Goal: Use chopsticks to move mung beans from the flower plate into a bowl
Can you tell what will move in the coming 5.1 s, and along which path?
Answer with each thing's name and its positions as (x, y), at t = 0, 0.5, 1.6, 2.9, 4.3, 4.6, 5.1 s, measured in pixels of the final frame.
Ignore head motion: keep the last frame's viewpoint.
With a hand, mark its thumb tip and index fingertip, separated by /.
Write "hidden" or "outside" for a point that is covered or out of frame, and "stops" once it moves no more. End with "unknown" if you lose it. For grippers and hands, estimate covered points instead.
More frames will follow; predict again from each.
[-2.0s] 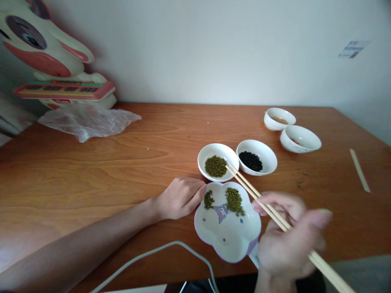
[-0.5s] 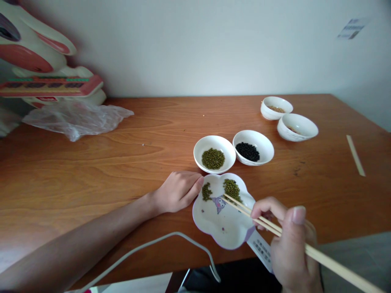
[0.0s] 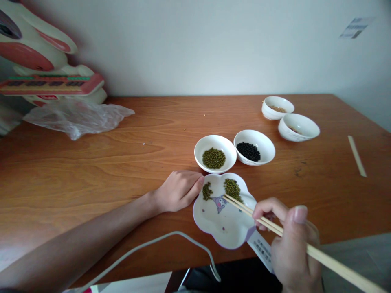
pair of wooden chopsticks: (277, 230) (283, 230) (271, 226) hidden (282, 233) (286, 235) (280, 201)
right hand: (302, 211)/(256, 226) (323, 218)/(260, 225) (294, 208)/(250, 224) unknown

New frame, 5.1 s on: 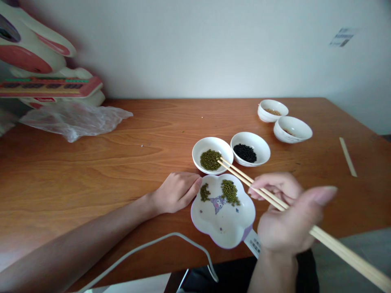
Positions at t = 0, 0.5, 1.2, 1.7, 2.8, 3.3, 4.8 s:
pair of wooden chopsticks: (274, 200) (292, 236) (274, 233) (274, 234) (281, 202) (299, 240) (270, 241)
right hand: (351, 203)/(264, 196) (357, 243)/(276, 233) (303, 219)/(255, 232) (302, 219)/(254, 232) (353, 198)/(267, 197) (351, 233)/(278, 233) (307, 239)/(252, 239)

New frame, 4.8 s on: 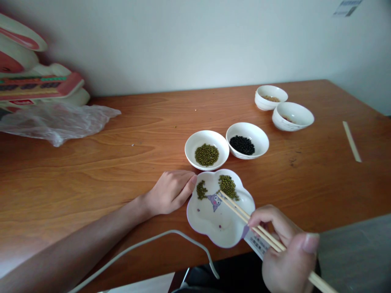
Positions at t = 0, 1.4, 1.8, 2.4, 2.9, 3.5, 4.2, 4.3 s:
pair of wooden chopsticks: (269, 239) (273, 241) (280, 240) (293, 238) (277, 231) (270, 231) (313, 242) (313, 234)
right hand: (309, 238)/(250, 236) (320, 243)/(251, 235) unknown

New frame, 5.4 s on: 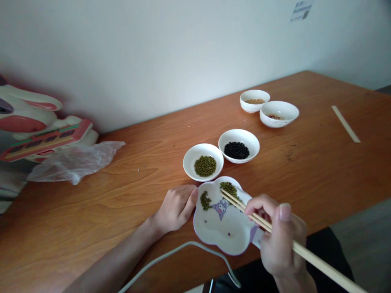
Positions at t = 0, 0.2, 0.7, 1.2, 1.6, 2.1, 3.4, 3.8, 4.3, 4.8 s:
pair of wooden chopsticks: (268, 226) (264, 224) (264, 221) (274, 229) (268, 201) (288, 221) (259, 212) (266, 211) (260, 215) (260, 219)
right hand: (283, 206)/(249, 223) (278, 203)/(247, 220) (276, 200)/(246, 218) (312, 217)/(254, 225) (320, 194)/(251, 201) (329, 211)/(267, 217) (270, 193)/(244, 207) (281, 194)/(253, 207) (271, 198)/(248, 216) unknown

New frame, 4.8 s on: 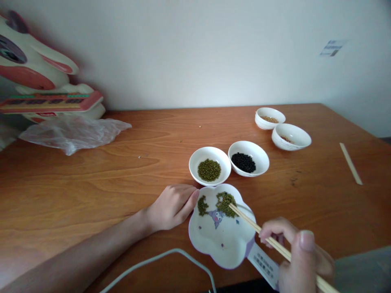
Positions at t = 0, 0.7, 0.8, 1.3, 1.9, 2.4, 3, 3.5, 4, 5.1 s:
pair of wooden chopsticks: (267, 241) (266, 246) (265, 247) (266, 245) (273, 229) (271, 243) (265, 240) (271, 245) (250, 237) (257, 241)

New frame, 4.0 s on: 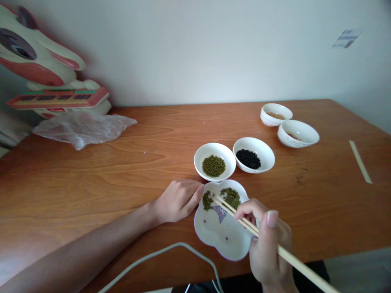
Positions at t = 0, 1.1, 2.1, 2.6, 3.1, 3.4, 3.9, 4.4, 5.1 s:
pair of wooden chopsticks: (255, 230) (262, 234) (258, 232) (266, 239) (278, 240) (275, 238) (274, 238) (270, 236) (263, 235)
right hand: (272, 213)/(238, 228) (287, 222)/(243, 230) (276, 215)/(241, 228) (300, 230)/(249, 235) (315, 231)/(257, 235) (303, 223)/(255, 234) (303, 225)/(253, 233) (293, 219)/(250, 231) (285, 219)/(244, 230)

